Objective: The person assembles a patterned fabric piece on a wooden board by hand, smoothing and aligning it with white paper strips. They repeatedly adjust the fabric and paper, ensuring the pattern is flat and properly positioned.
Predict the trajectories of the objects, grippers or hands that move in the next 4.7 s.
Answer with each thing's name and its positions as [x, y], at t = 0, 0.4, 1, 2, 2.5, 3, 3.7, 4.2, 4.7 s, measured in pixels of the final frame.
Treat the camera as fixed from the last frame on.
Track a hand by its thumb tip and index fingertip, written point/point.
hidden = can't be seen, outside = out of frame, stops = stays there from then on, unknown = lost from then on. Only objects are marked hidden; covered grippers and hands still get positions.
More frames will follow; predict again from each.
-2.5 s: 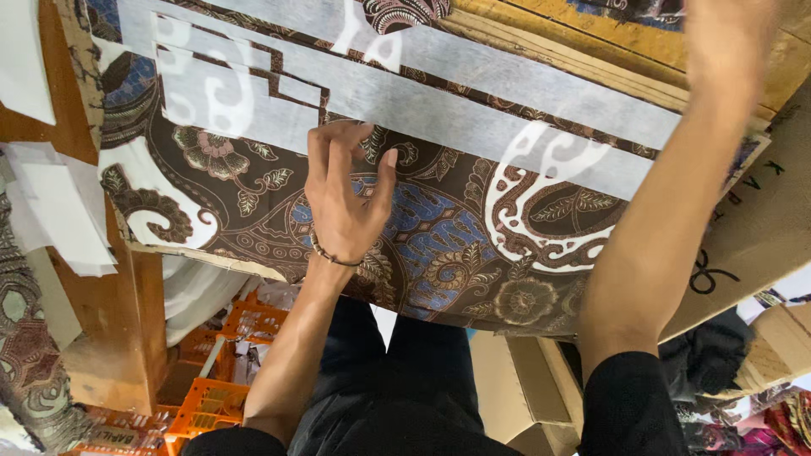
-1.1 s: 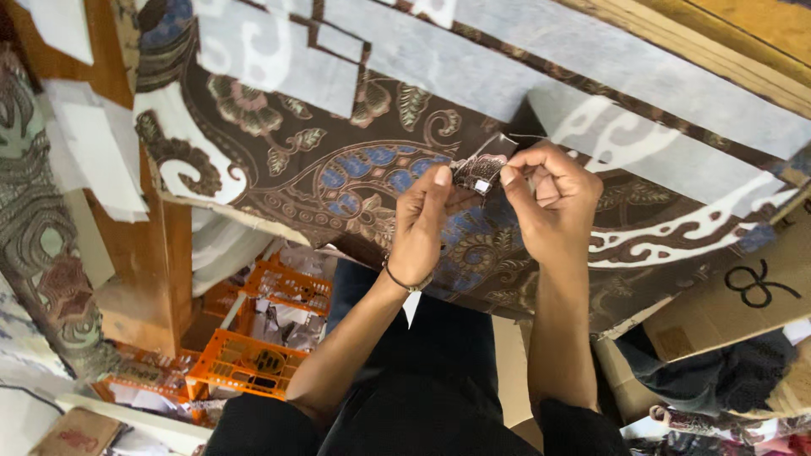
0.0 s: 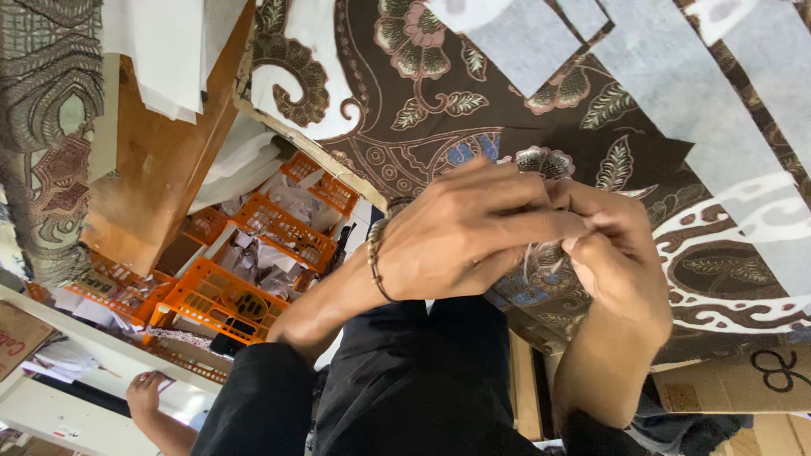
brown batik fabric piece: [547, 241] [485, 163] [490, 49] [442, 7] [442, 7] [442, 7] [442, 7] hidden hidden
notched white paper strip: hidden hidden hidden hidden hidden hidden [393, 19] outside outside
left hand: [523, 241]/[567, 234] [459, 155]/[452, 140] [413, 5]/outside unknown
right hand: [571, 238]/[563, 240] [477, 198]/[490, 181] [542, 93]/[576, 76] [572, 109]/[597, 82] [549, 104]/[574, 94] [534, 97]/[561, 74] [498, 112]/[496, 118] [504, 66]/[539, 43] [513, 77]/[558, 51]

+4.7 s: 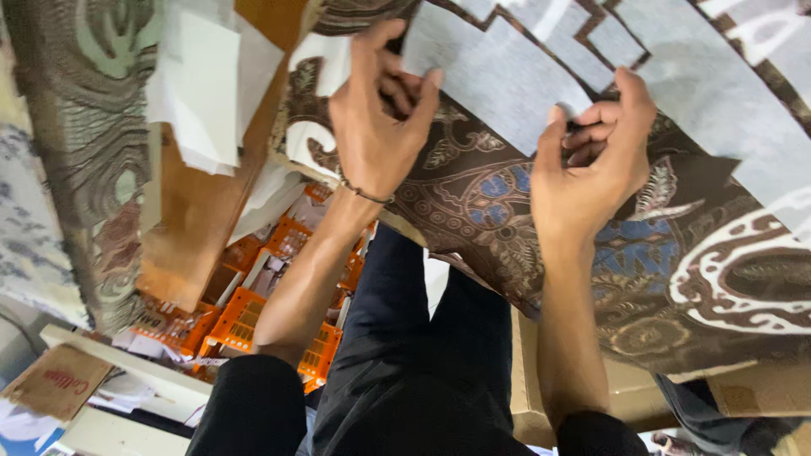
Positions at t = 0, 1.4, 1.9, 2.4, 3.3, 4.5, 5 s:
brown batik fabric piece: [659, 190] [599, 189] [484, 177] [488, 216] [494, 127] [487, 109] [487, 109]
notched white paper strip: [497, 76] [509, 64] stops
left hand: [434, 70]/[395, 21] [501, 179]/[543, 148] [435, 184]/[466, 132] [475, 246]/[501, 224] [440, 91]/[404, 38] unknown
right hand: [564, 110]/[617, 86] [633, 220]/[645, 214] [538, 242]/[527, 231] [590, 220]/[535, 139] [548, 168]/[563, 164] [566, 140]/[602, 119] [571, 134]/[605, 118]

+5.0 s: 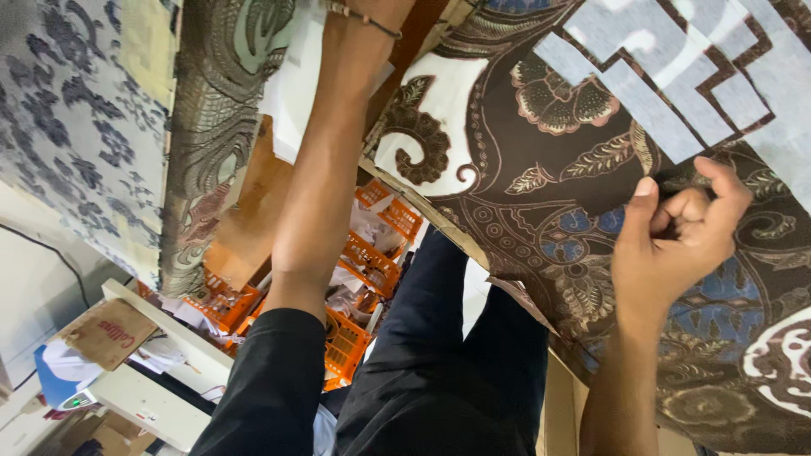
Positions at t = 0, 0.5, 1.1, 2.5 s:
notched white paper strip: hidden hidden [568, 227] [543, 140]
right hand: [649, 180]/[691, 171] [637, 194]/[680, 173] [584, 269]/[594, 242] [582, 189]/[590, 218]

